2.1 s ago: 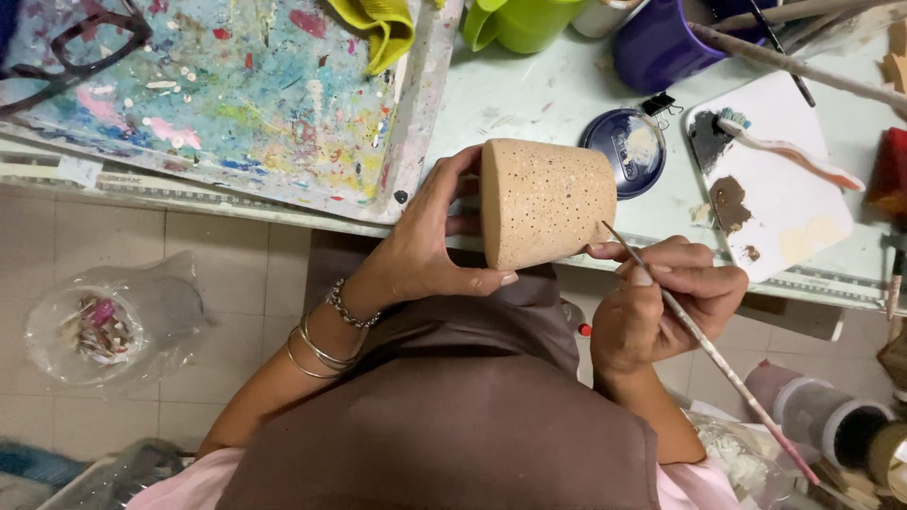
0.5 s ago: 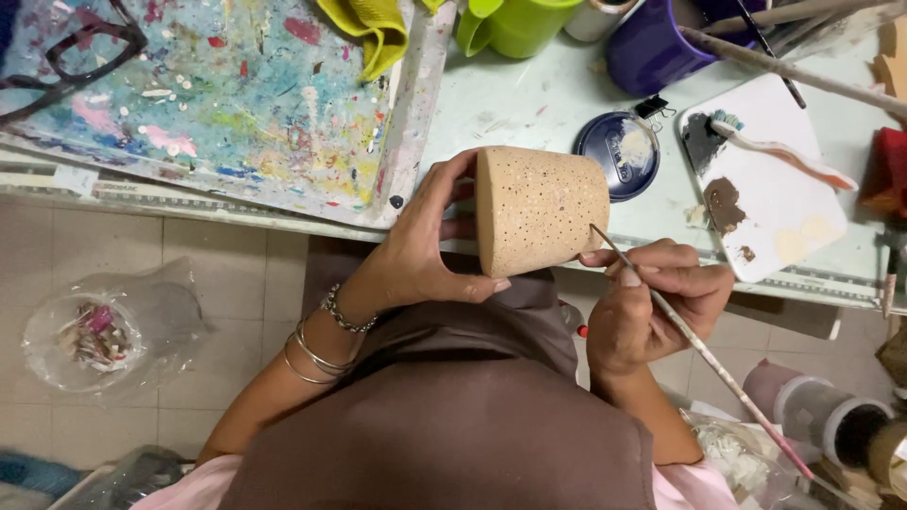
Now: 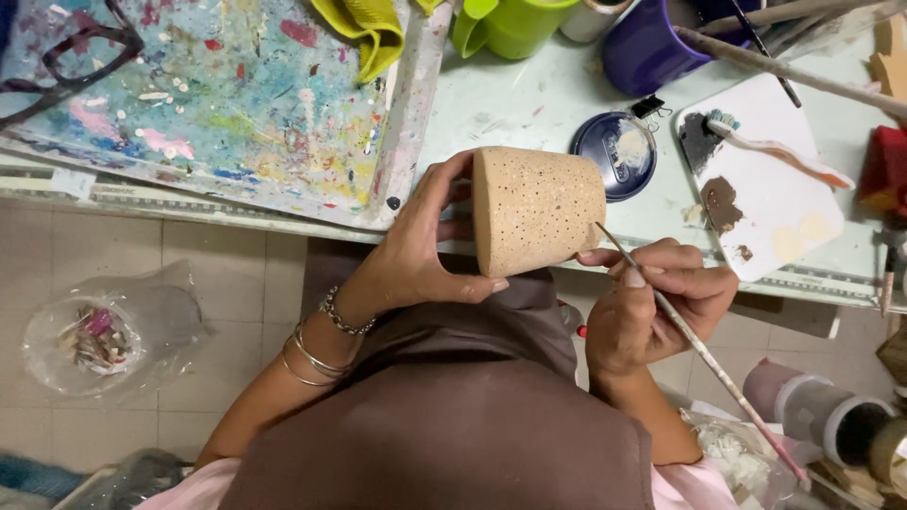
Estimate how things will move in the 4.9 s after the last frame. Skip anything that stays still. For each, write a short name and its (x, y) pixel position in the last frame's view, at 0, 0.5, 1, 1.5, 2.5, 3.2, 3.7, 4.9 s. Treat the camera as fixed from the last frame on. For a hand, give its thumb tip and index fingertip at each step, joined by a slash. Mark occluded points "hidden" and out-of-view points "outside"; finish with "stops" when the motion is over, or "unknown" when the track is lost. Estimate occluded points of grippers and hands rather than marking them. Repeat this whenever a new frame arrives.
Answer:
beige speckled pot: (539, 210) (539, 207) (539, 209) (537, 203) (528, 204) (516, 188) (525, 205) (539, 208)
thin paintbrush with pink end: (700, 348) (706, 353) (705, 353) (731, 339) hidden (809, 280) (794, 286) (688, 355)
left hand: (498, 286)/(478, 152) (499, 284)/(477, 152) (500, 285)/(478, 152) (496, 282)/(473, 151) (490, 282)/(463, 153) (496, 274)/(464, 140) (502, 283)/(479, 151) (500, 285)/(476, 158)
right hand: (639, 271)/(661, 279) (638, 276)/(659, 277) (641, 277)/(662, 281) (692, 252)/(715, 263) outside (783, 244)/(794, 250) (764, 242)/(768, 247) (615, 300)/(643, 299)

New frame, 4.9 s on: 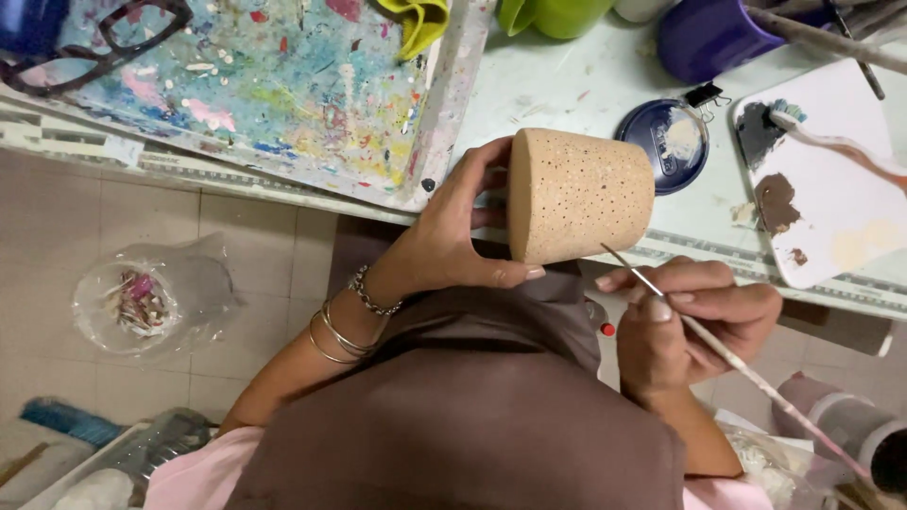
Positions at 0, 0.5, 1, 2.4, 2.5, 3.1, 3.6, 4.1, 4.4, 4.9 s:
thin paintbrush with pink end: (737, 363) (699, 345) (696, 348) (691, 347) (695, 353) (673, 352) (674, 352) (687, 361) (703, 361) (700, 360)
right hand: (657, 298)/(689, 299) (627, 286)/(664, 294) (629, 286)/(664, 296) (626, 287)/(659, 297) (629, 295)/(659, 302) (605, 289)/(641, 301) (608, 289)/(641, 302) (626, 302)/(658, 312) (645, 296)/(680, 309) (641, 293)/(676, 305)

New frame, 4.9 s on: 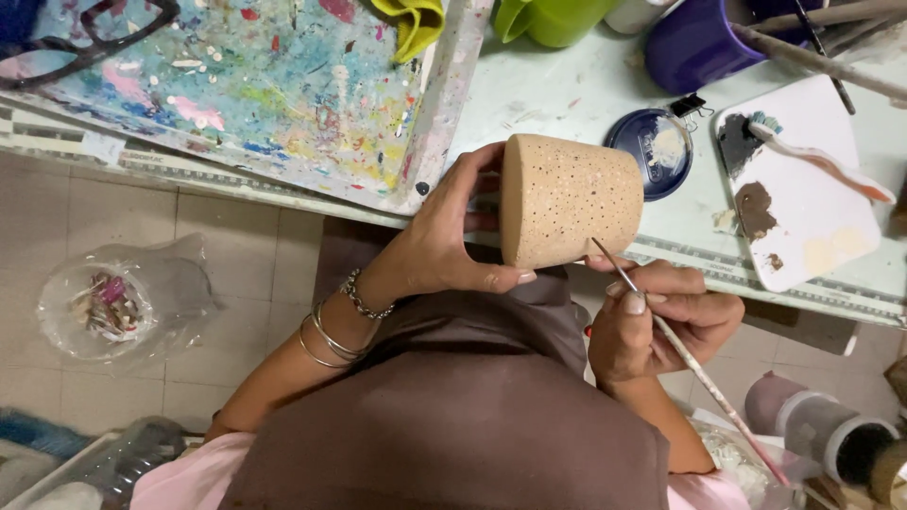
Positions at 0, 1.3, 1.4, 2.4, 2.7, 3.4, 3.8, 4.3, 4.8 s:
thin paintbrush with pink end: (690, 360) (695, 357) (696, 357) (713, 354) stops
right hand: (633, 295)/(666, 306) (638, 294)/(668, 304) (637, 294)/(666, 303) (662, 282)/(687, 298) (662, 276)/(686, 292) (664, 274)/(688, 290) (668, 276)/(690, 292) (663, 281)/(688, 297) (663, 281)/(686, 298)

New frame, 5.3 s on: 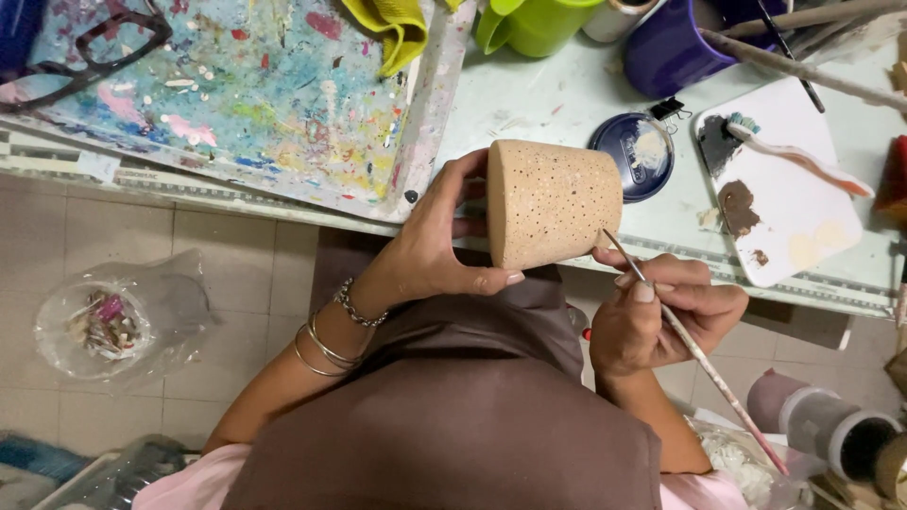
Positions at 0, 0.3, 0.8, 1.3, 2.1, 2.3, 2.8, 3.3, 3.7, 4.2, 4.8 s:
thin paintbrush with pink end: (696, 351) (700, 350) (701, 351) (700, 359) (671, 349) stops
right hand: (645, 282)/(670, 298) (651, 283)/(674, 297) (648, 278)/(673, 295) (652, 294)/(680, 314) (611, 285)/(638, 295) (606, 282)/(634, 294) (610, 279)/(638, 290) (608, 282)/(635, 293) (604, 281)/(632, 293) (607, 284)/(633, 294) (611, 288)/(639, 297)

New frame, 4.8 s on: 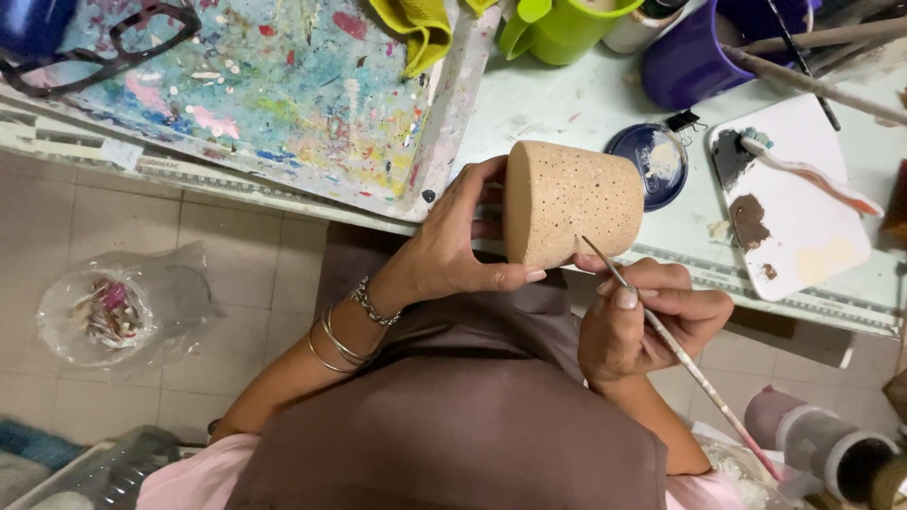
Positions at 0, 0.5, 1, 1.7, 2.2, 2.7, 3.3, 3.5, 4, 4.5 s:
thin paintbrush with pink end: (682, 356) (685, 358) (687, 358) (686, 357) (672, 360) (667, 362) (665, 363) (667, 365) (644, 372) (644, 371)
right hand: (629, 294)/(656, 303) (624, 287)/(652, 299) (627, 289)/(653, 300) (625, 288)/(651, 299) (609, 294)/(640, 308) (597, 290)/(628, 302) (597, 291)/(627, 303) (599, 295)/(628, 308) (573, 300)/(605, 310) (573, 300)/(603, 312)

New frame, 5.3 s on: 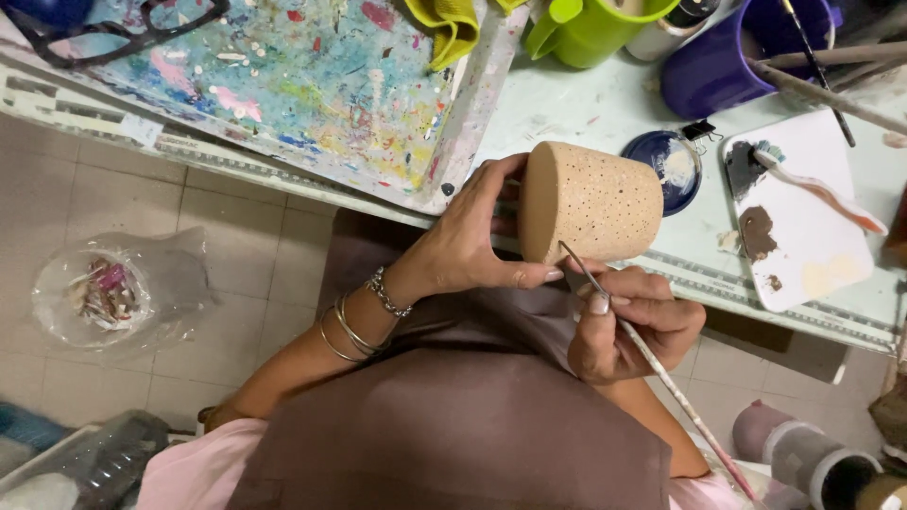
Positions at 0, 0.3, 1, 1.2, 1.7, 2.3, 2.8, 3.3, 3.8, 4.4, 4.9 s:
beige speckled pot: (588, 204) (588, 205) (592, 197) (595, 199) (602, 205) (603, 202) (604, 207) (609, 192) (605, 208) (592, 217) (573, 207)
thin paintbrush with pink end: (659, 370) (659, 371) (736, 332) (697, 304) (702, 296) (710, 299) (728, 285) (728, 288) (724, 290) (698, 298) (728, 324)
left hand: (548, 280)/(528, 158) (547, 280)/(527, 158) (550, 266)/(529, 149) (549, 265)/(530, 148) (549, 292)/(536, 145) (547, 279)/(537, 143) (544, 269)/(545, 159) (544, 267)/(541, 150) (547, 271)/(546, 157) (542, 289)/(541, 149) (539, 277)/(534, 147)
right hand: (590, 296)/(618, 311) (592, 296)/(618, 312) (737, 284)/(752, 278) (681, 260)/(712, 244) (660, 258)/(715, 253) (658, 256)/(721, 245) (670, 256)/(745, 229) (666, 255)/(747, 232) (659, 266)/(733, 250) (646, 270)/(699, 263) (719, 303)/(720, 277)

